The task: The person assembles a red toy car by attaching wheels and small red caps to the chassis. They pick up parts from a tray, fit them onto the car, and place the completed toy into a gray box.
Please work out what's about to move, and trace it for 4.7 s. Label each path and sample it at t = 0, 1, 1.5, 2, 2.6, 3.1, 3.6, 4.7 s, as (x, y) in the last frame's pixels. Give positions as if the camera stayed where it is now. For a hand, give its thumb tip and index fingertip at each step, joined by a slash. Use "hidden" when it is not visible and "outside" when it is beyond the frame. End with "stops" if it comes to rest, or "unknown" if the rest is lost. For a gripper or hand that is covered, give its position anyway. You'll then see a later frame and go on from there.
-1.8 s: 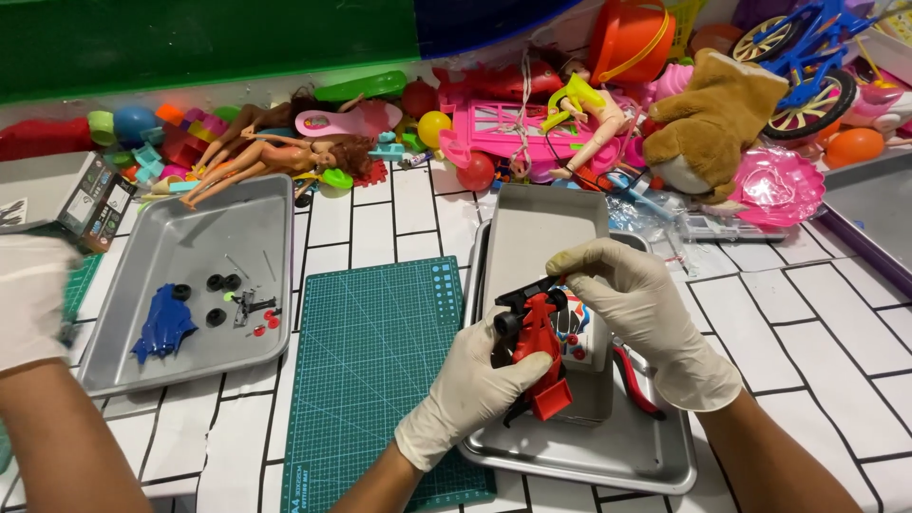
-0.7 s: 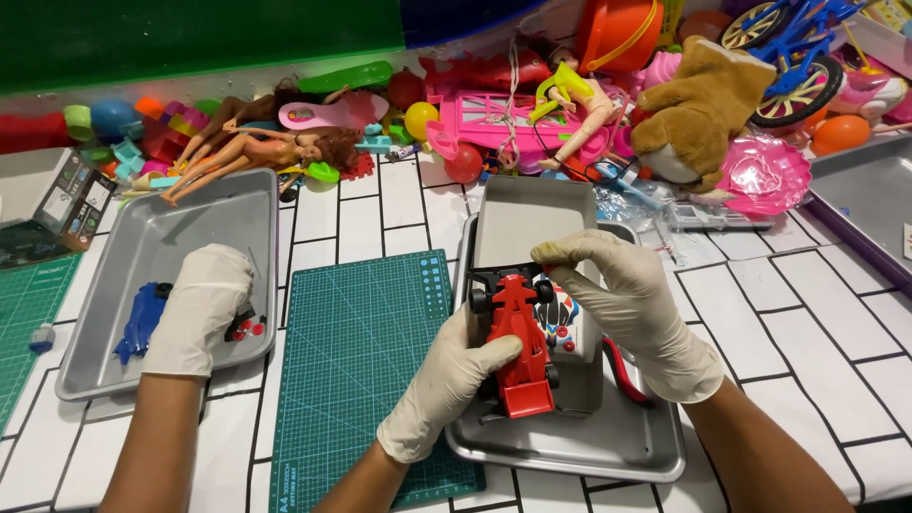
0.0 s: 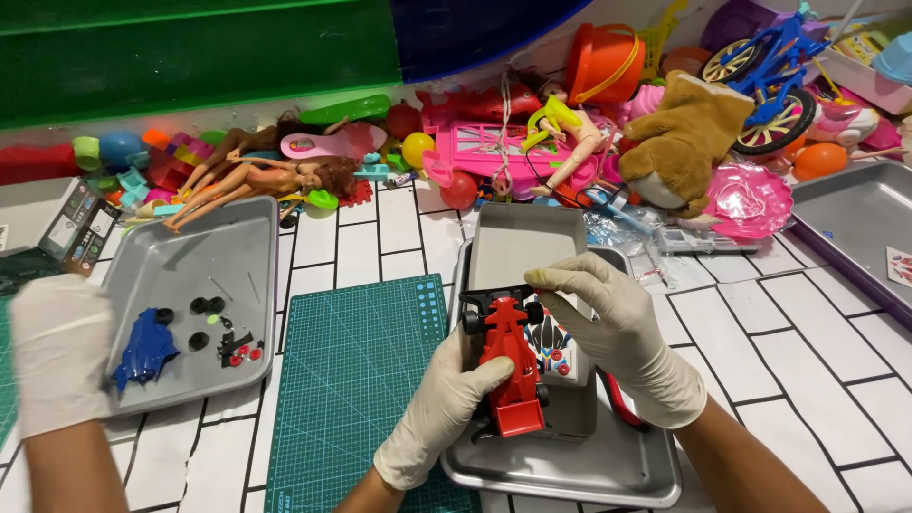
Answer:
red toy race car: (509, 365) (510, 363) (509, 364) (509, 362) (505, 362) (504, 367) (503, 364) (466, 331)
small red cap: hidden (543, 287) (539, 288) (542, 285) (539, 288) (536, 291) (534, 289) (473, 259)
left hand: (512, 359)/(516, 334) (513, 358)/(516, 331) (510, 358)/(515, 327) (508, 356)/(513, 323) (504, 355)/(511, 315) (510, 359)/(511, 327) (507, 355)/(506, 324) (462, 319)/(455, 289)
right hand: (541, 290)/(539, 274) (547, 285)/(540, 272) (546, 284)/(535, 276) (543, 294)/(536, 273) (542, 292)/(535, 272) (537, 300)/(539, 281) (542, 288)/(535, 270) (540, 344)/(559, 343)

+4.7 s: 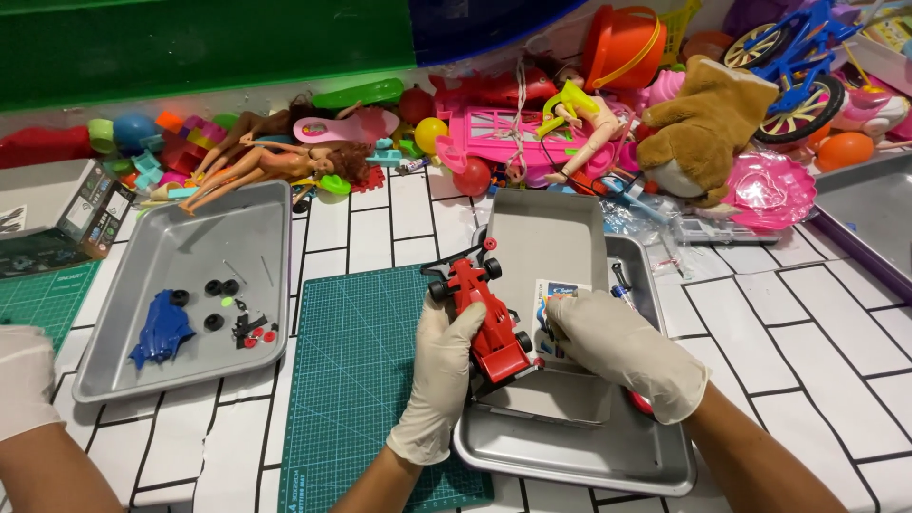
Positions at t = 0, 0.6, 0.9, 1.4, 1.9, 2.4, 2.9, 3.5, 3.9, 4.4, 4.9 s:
red toy race car: (482, 316) (458, 303) (459, 303) (455, 300) (467, 306) (509, 337) (548, 401) (546, 407) stops
small red cap: (490, 244) (440, 231) (441, 229) (434, 228) (453, 230) (529, 266) (605, 350) (605, 355) (605, 358) (604, 363) hidden
small red cap: hidden (528, 327) (525, 330) (520, 325) (526, 338) (556, 405) (552, 503) stops
small red cap: (575, 356) (575, 356) (575, 356) (575, 356) (568, 343) (560, 328) (550, 311) (538, 324) (538, 324) (543, 316) (538, 325)
left hand: (478, 303)/(470, 274) (453, 283)/(434, 273) (458, 283)/(439, 273) (451, 276)/(432, 265) (477, 281)/(446, 269) (513, 329)/(489, 286) (550, 384)/(562, 337) (552, 393)/(565, 346) (551, 395)/(568, 347) (550, 395)/(566, 341) (552, 394)/(564, 348)
right hand: (554, 332)/(573, 331) (530, 329)/(517, 317) (529, 331)/(516, 326) (533, 320)/(515, 304) (575, 354)/(575, 340) (570, 268)/(561, 257) (554, 312)/(545, 303) (539, 317)/(529, 317) (546, 316)/(529, 316) (548, 311)/(542, 312) (544, 322)/(538, 318)

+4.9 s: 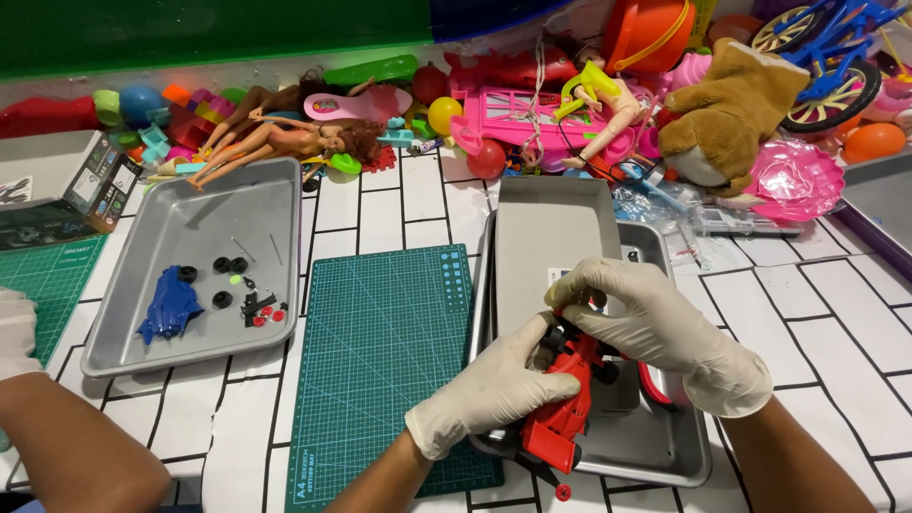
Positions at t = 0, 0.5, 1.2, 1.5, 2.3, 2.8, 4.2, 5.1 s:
red toy race car: (564, 399) (565, 400) (565, 399) (565, 399) (564, 404) (564, 402) (522, 321) (473, 282)
small red cap: hidden hidden hidden hidden hidden (628, 354) (535, 244) (446, 211)
small red cap: (563, 492) (563, 492) (562, 491) (562, 491) (559, 498) (561, 492) (579, 381) (544, 299)
small red cap: (557, 312) (559, 314) (559, 315) (558, 317) (559, 315) (560, 314) (464, 262) (396, 263)
left hand: (572, 383)/(583, 337) (572, 384)/(581, 341) (571, 385)/(586, 335) (571, 385)/(587, 335) (572, 391)/(586, 346) (572, 387)/(574, 349) (536, 306)/(509, 275) (456, 278)/(439, 258)
right hand: (563, 310)/(558, 305) (563, 310)/(549, 308) (567, 306)/(548, 310) (562, 309)/(552, 310) (569, 317)/(560, 337) (567, 298)/(544, 290) (585, 256)/(576, 241) (548, 353)/(547, 355)

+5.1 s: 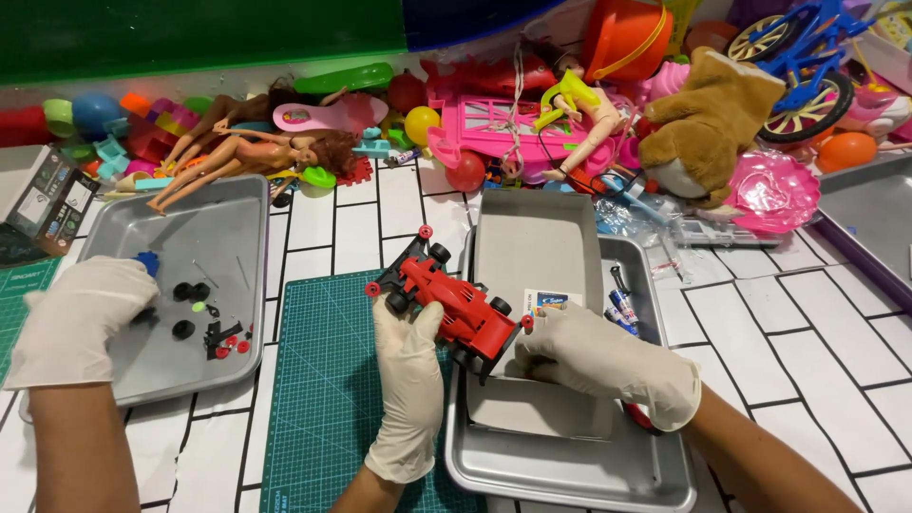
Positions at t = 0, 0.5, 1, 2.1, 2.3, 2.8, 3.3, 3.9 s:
red toy race car: (453, 305) (457, 296) (452, 295) (456, 294) (458, 290) (445, 292) (448, 334) (449, 348)
small red cap: (425, 231) (414, 232) (384, 243) (393, 241) (397, 236) (413, 218) (457, 253) (460, 273)
small red cap: (527, 322) (535, 293) (518, 264) (529, 267) (528, 268) (515, 301) (515, 380) (518, 391)
small red cap: (372, 289) (377, 303) (374, 331) (381, 327) (380, 317) (362, 288) (384, 280) (382, 298)
small red cap: hidden (542, 333) (523, 343) (515, 343) (514, 341) (479, 368) (441, 410) hidden
left hand: (436, 302)/(418, 280) (451, 299)/(441, 275) (468, 290)/(427, 267) (460, 299)/(449, 277) (464, 296)/(451, 278) (445, 296)/(448, 275) (448, 324)/(450, 313) (454, 331)/(452, 318)
right hand: (531, 373)/(531, 376) (558, 341)/(541, 323) (521, 353)/(519, 337) (521, 349)/(515, 337) (517, 352)/(515, 333) (565, 330)/(550, 320) (542, 366)/(536, 349) (549, 363)/(535, 363)

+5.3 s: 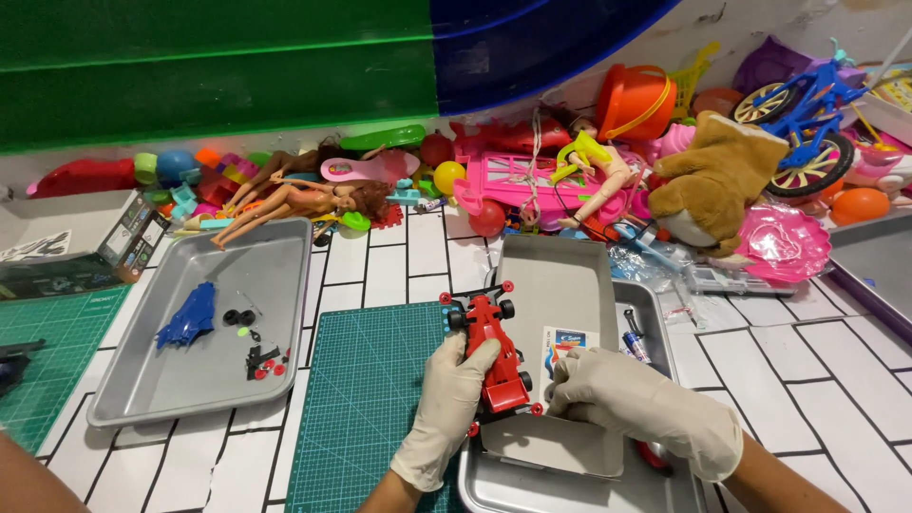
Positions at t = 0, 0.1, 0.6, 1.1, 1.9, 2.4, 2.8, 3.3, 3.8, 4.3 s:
red toy race car: (493, 352) (494, 352) (495, 355) (495, 355) (496, 356) (504, 367) (512, 371) (523, 382) stops
small red cap: (507, 286) (509, 286) (511, 289) (514, 289) (515, 289) (481, 293) (493, 298) (501, 308) stops
small red cap: (445, 298) (445, 298) (448, 298) (451, 297) (452, 298) (439, 340) (453, 351) (467, 364) (477, 366) (484, 370)
small red cap: (472, 429) (473, 429) (471, 430) (472, 430) (473, 432) (525, 447) (531, 452) (542, 465) stops
left hand: (497, 343)/(498, 342) (497, 342)/(495, 347) (497, 344)/(496, 349) (501, 344)/(500, 353) (503, 345)/(503, 348) (515, 358)/(514, 350) (527, 365)/(526, 353) (533, 372)/(494, 294) stops
right hand: (562, 411)/(557, 422) (575, 412)/(558, 424) (561, 405)/(562, 408) (554, 377)/(582, 384) (554, 371)/(565, 378) (556, 324)/(547, 316) (565, 345)/(559, 326) (523, 305)/(518, 292) (516, 304)/(510, 295) (514, 308)/(509, 303)

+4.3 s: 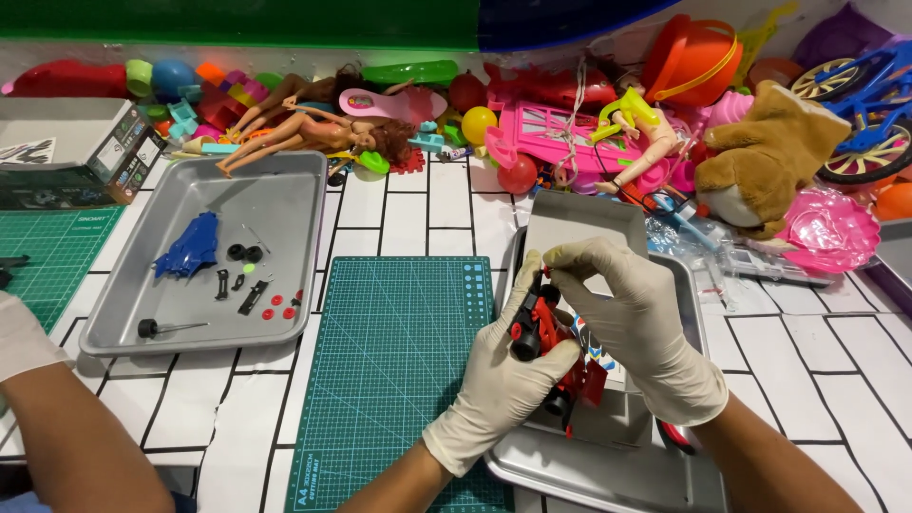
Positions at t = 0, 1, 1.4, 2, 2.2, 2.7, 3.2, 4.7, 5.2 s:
small red cap: (516, 331) (518, 333) (519, 333) (522, 334) (524, 334) (524, 335) (527, 336) (531, 340) (529, 343)
right hand: (556, 268)/(554, 262) (558, 270)/(557, 262) (559, 275)/(553, 265) (560, 275)/(551, 268) (563, 275)/(553, 265) (559, 276)/(551, 262) (563, 274)/(552, 263) (564, 273)/(553, 264) (574, 270)/(565, 266)

